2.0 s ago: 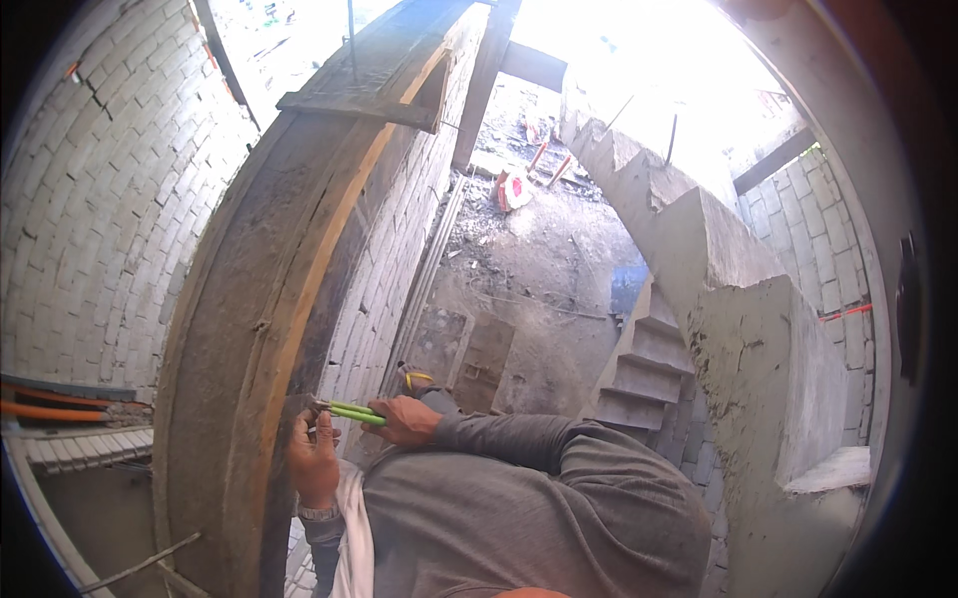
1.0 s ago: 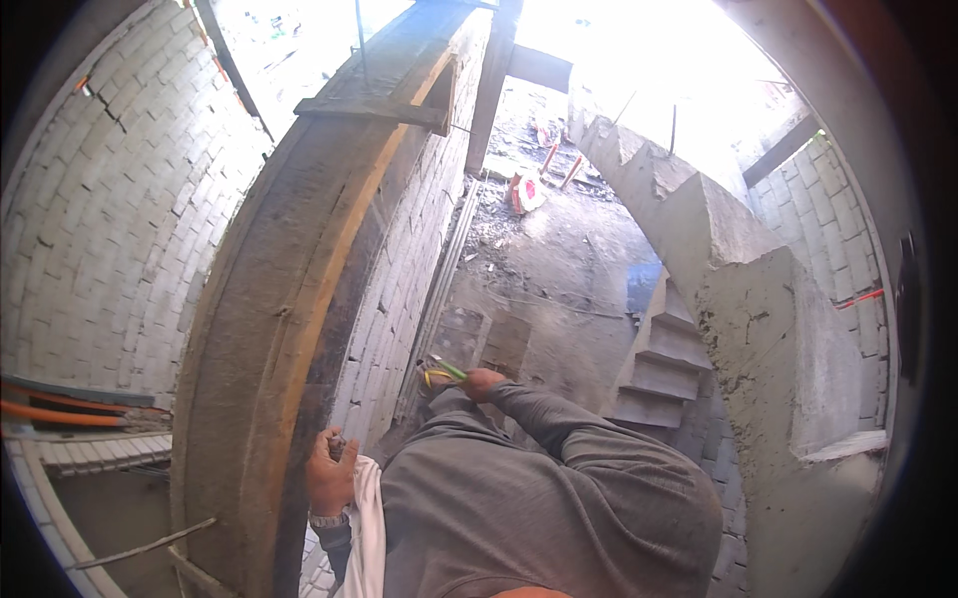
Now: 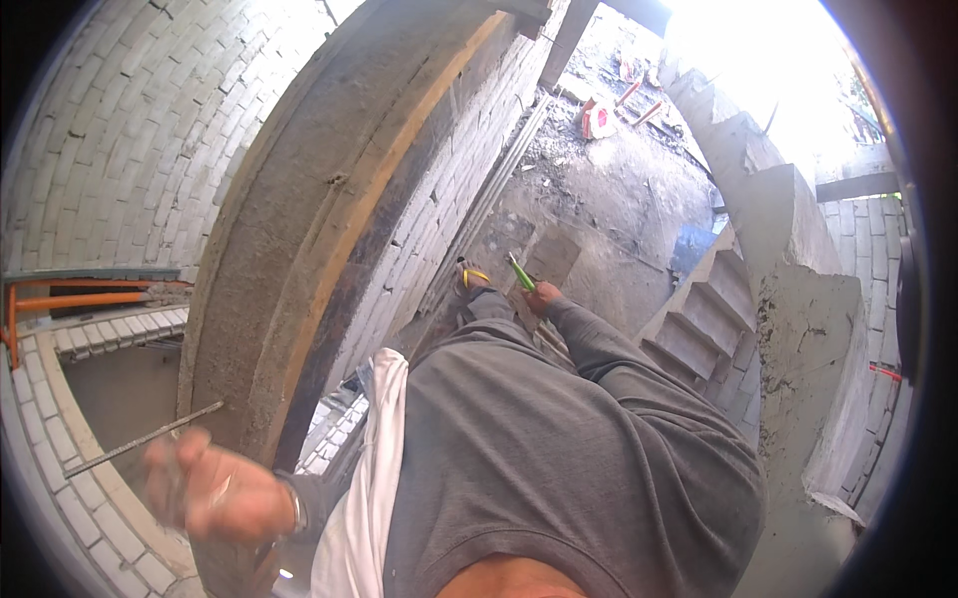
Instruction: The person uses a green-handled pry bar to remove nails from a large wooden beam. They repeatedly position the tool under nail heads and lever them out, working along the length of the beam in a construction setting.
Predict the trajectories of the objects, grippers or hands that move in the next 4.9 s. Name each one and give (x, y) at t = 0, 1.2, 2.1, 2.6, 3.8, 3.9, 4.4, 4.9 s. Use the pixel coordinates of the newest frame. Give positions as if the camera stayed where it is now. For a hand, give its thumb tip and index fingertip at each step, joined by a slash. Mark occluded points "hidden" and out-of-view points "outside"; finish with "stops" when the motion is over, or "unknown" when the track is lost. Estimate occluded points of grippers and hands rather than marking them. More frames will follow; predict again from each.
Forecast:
green-handled pincers: (522, 275) (529, 288) (505, 282) (502, 282) (368, 363) (368, 359) (413, 285) (472, 23)
left hand: (193, 524)/(152, 459) outside outside outside (357, 362)/(353, 358) (356, 357)/(351, 353) (351, 315)/(307, 294) (294, 248)/(250, 244)
right hand: (521, 294)/(532, 299) (528, 302)/(537, 311) (504, 297)/(514, 304) (500, 299)/(507, 314) (414, 350)/(396, 332) (419, 340)/(399, 323) (420, 307)/(432, 304) (454, 82)/(465, 86)

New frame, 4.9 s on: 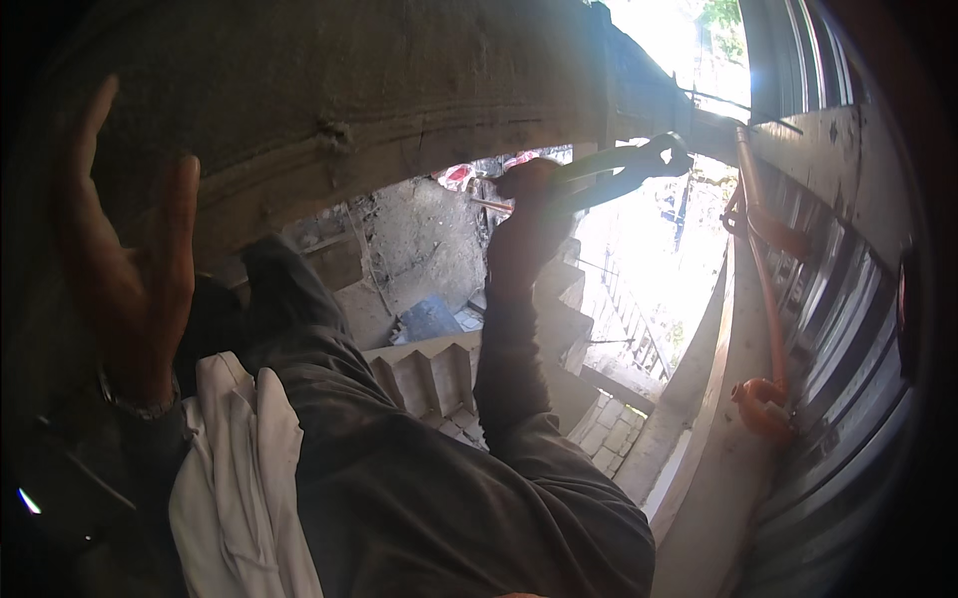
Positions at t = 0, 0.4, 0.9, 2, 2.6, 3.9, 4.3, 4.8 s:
green-handled pincers: (611, 172) (569, 79) (528, 112) hidden (435, 121) outside outside outside
left hand: (160, 159)/(109, 88) (200, 178)/(110, 89) (193, 215)/(102, 140) (474, 2)/outside (471, 52)/(485, 0) (484, 44)/outside (507, 3)/outside outside
right hand: (525, 167)/(516, 171) (545, 90)/(563, 86) (519, 118)/(538, 116) (529, 120)/(531, 137) (438, 66)/(468, 35) outside outside outside

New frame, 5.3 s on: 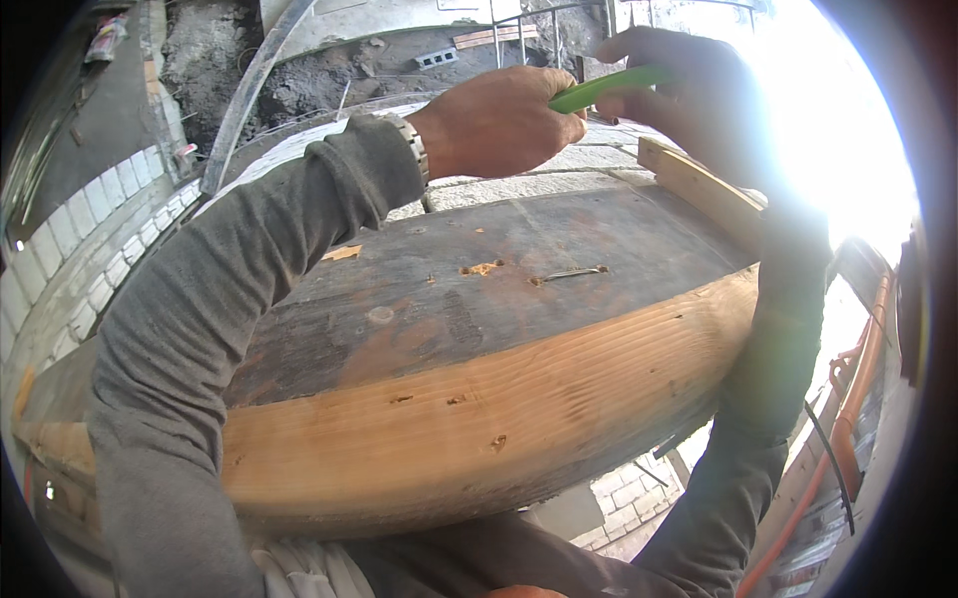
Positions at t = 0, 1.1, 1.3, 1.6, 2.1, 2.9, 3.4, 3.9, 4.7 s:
green-handled pincers: (591, 91) (597, 165) (604, 160) (602, 157) (605, 154) (597, 174) stops
left hand: (585, 131)/(570, 120) (630, 160)/(632, 157) (641, 158)/(641, 173) (637, 151)/(637, 182) (630, 204)/(621, 196) (594, 159)/(597, 186) (590, 164)/(597, 187) (590, 170)/(599, 191) (627, 207)/(617, 203)
right hand: (604, 92)/(605, 54) (635, 54)/(626, 43) (634, 61)/(624, 48) (596, 36)/(594, 59) (587, 119)/(598, 108) (601, 103)/(607, 115) (583, 102)/(593, 114) (555, 120)/(547, 97) (487, 51)/(506, 71)

